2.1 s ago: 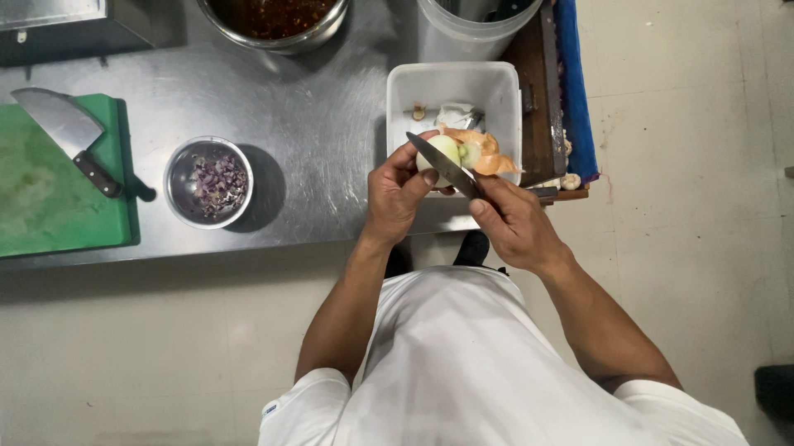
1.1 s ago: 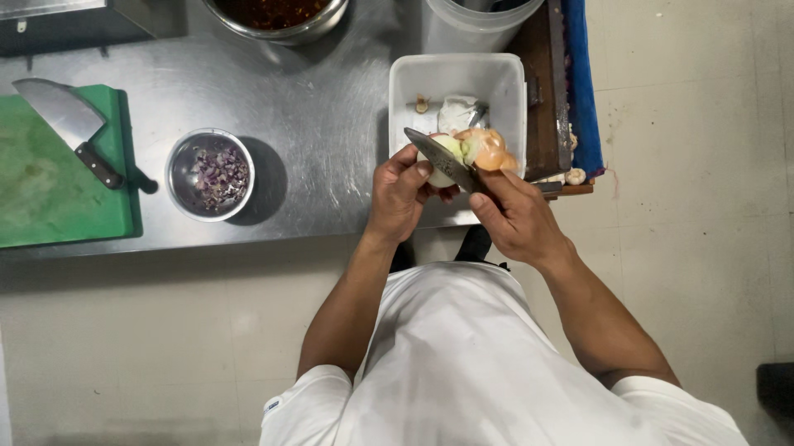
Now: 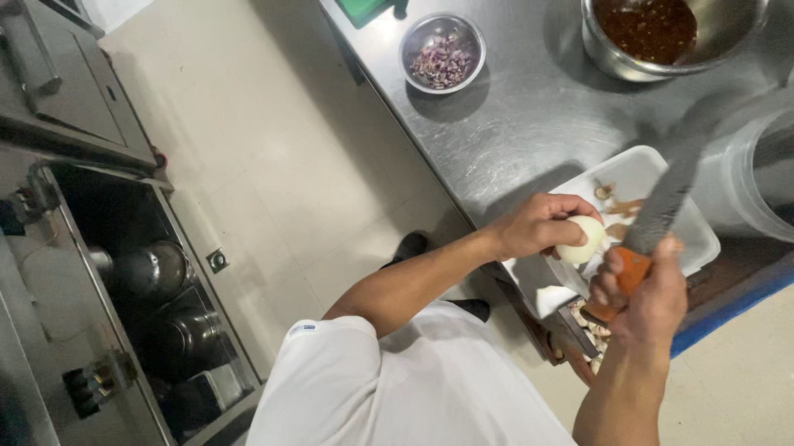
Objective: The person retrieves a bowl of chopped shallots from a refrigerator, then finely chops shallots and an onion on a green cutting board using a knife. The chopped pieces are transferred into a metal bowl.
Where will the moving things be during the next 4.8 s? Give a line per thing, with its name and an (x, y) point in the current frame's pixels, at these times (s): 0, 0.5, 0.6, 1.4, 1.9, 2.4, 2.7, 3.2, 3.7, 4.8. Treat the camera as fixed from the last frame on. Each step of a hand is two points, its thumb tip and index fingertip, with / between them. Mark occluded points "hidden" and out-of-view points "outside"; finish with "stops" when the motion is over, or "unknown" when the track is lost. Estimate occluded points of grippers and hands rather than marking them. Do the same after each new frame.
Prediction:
orange-handled knife: (650, 229) (649, 262) (639, 281) outside outside outside outside outside outside outside
peeled white onion: (579, 239) (455, 182) (414, 164) outside outside outside outside outside outside outside
left hand: (582, 235)/(600, 226) (444, 173)/(473, 170) (400, 155)/(427, 151) outside outside outside outside outside outside outside
right hand: (677, 241)/(625, 234) (678, 277)/(635, 263) (677, 278)/(644, 261) outside outside outside outside outside outside outside

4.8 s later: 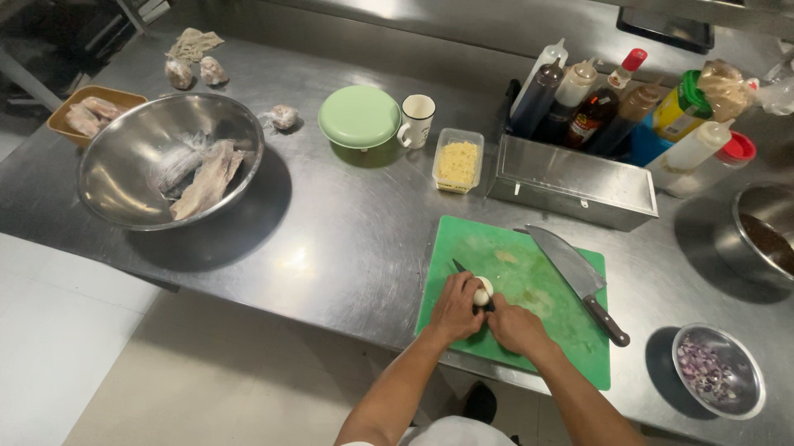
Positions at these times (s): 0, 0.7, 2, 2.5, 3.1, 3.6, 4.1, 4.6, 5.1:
orange-handled knife: (481, 295) (484, 284) (488, 339) (488, 338) (485, 331) (475, 331) (475, 327) (475, 322) (469, 319)
peeled white onion: (481, 292) (483, 291) (477, 319) stops
left hand: (482, 311)/(481, 286) (484, 307)/(479, 280) (464, 321)/(484, 310) (464, 320)/(481, 309) (464, 317)/(481, 310) (462, 316)/(478, 312) (461, 316)/(477, 312) (455, 322)/(475, 304) (458, 322)/(474, 307)
right hand: (490, 315)/(498, 306) (490, 311)/(500, 304) (488, 365)/(499, 364) (492, 363)/(501, 364) (489, 358)/(497, 357) (476, 353)/(485, 349) (477, 353)/(486, 348) (481, 349)/(490, 349) (477, 345)/(483, 340)

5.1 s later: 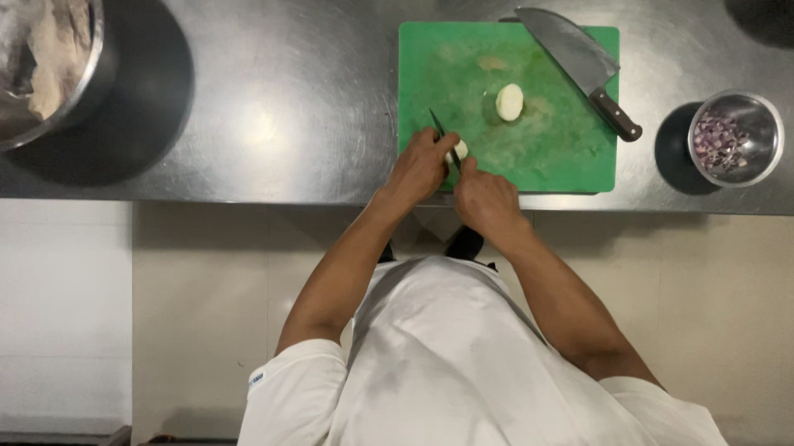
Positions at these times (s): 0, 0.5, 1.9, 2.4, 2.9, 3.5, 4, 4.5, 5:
orange-handled knife: (453, 155) (449, 157) (497, 175) (497, 163) (477, 156) (476, 154) (480, 147) (471, 155) (482, 151)
left hand: (441, 161)/(457, 139) (439, 157)/(452, 140) (460, 161)/(463, 137) (467, 169)/(468, 134) (466, 165)/(470, 137) (465, 167)/(465, 140) (461, 168)/(459, 142) (460, 170)/(463, 147) (465, 164)/(465, 139)
right hand: (466, 181)/(473, 175) (459, 184)/(466, 176) (499, 202)/(507, 190) (508, 203)/(512, 165) (485, 195)/(485, 159) (490, 200)/(487, 161) (499, 192)/(496, 152) (487, 201)/(483, 163) (497, 201)/(495, 162)

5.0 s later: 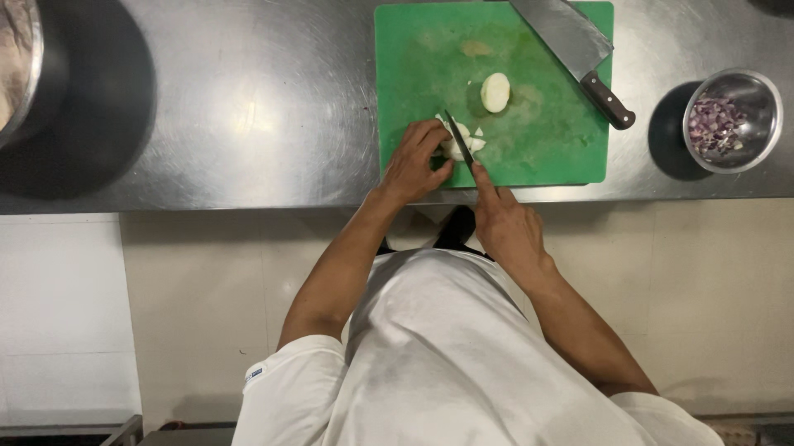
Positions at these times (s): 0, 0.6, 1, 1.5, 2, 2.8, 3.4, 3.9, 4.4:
orange-handled knife: (465, 151) (464, 148) (458, 142) (453, 131) (496, 155) (507, 193) (443, 202) (580, 175) (775, 187)
peeled white onion: (454, 145) (456, 145) (457, 143) (457, 140) (458, 135) (473, 143) (448, 136) (561, 103) (772, 106)
left hand: (448, 163)/(447, 136) (450, 162)/(452, 134) (450, 163)/(450, 134) (451, 163)/(450, 136) (450, 148)/(449, 131) (496, 152)/(476, 102) (456, 127)/(455, 113) (570, 87)/(571, 67) (770, 94)/(760, 85)
right hand: (482, 202)/(479, 163) (477, 203)/(475, 160) (469, 196)/(469, 154) (467, 175)/(469, 136) (504, 204)/(512, 175) (514, 213)/(508, 206) (441, 200)/(444, 202) (574, 189)/(579, 186) (774, 211)/(762, 202)

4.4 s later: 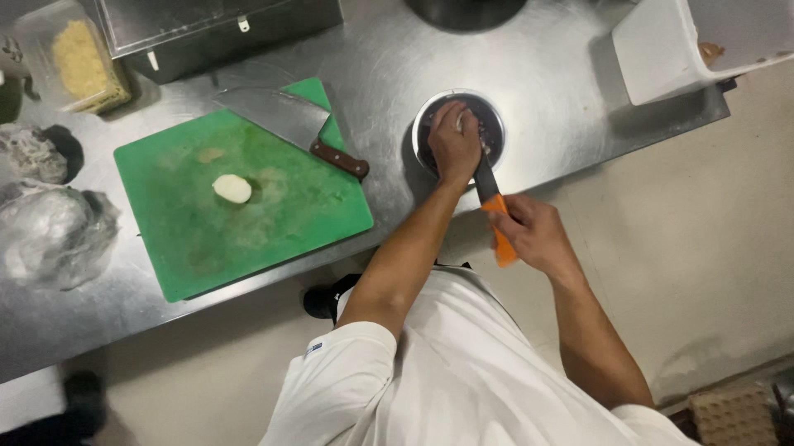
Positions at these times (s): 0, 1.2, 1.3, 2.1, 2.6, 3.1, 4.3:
orange-handled knife: (489, 193) (506, 184) (507, 184) (508, 184) (535, 181) (503, 177) (312, 235)
peeled white onion: (462, 124) (466, 139) (466, 139) (466, 139) (466, 139) (439, 156) (105, 286)
small metal bowl of chopped shallots: (459, 136) (459, 136) (459, 136) (459, 136) (461, 136) (437, 150) (83, 292)
left hand: (468, 111)/(464, 105) (463, 218)/(450, 198) (461, 224)/(452, 200) (459, 163)/(461, 136) (441, 148)/(438, 140) (396, 160)/(386, 154) (228, 202)/(239, 183)
right hand: (493, 216)/(491, 208) (518, 202)/(512, 195) (519, 203)/(512, 197) (522, 201)/(513, 196) (550, 198)/(538, 194) (521, 200)/(513, 189) (321, 255)/(324, 243)

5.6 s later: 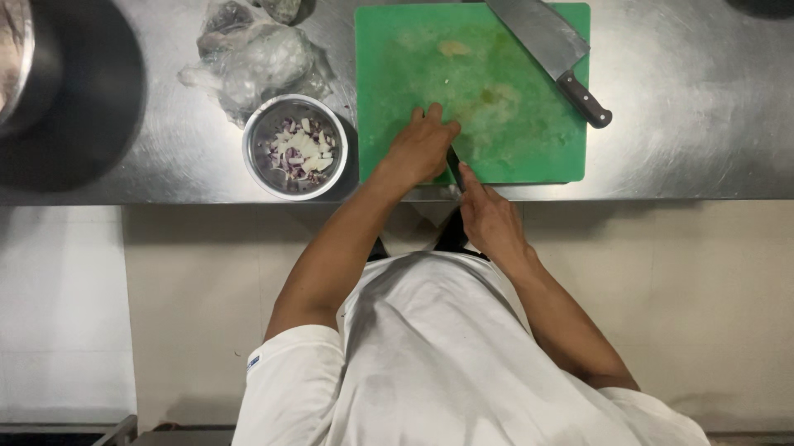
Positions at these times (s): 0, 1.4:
orange-handled knife: (455, 171) (441, 158)
right hand: (466, 198)/(464, 161) (454, 196)/(447, 160)

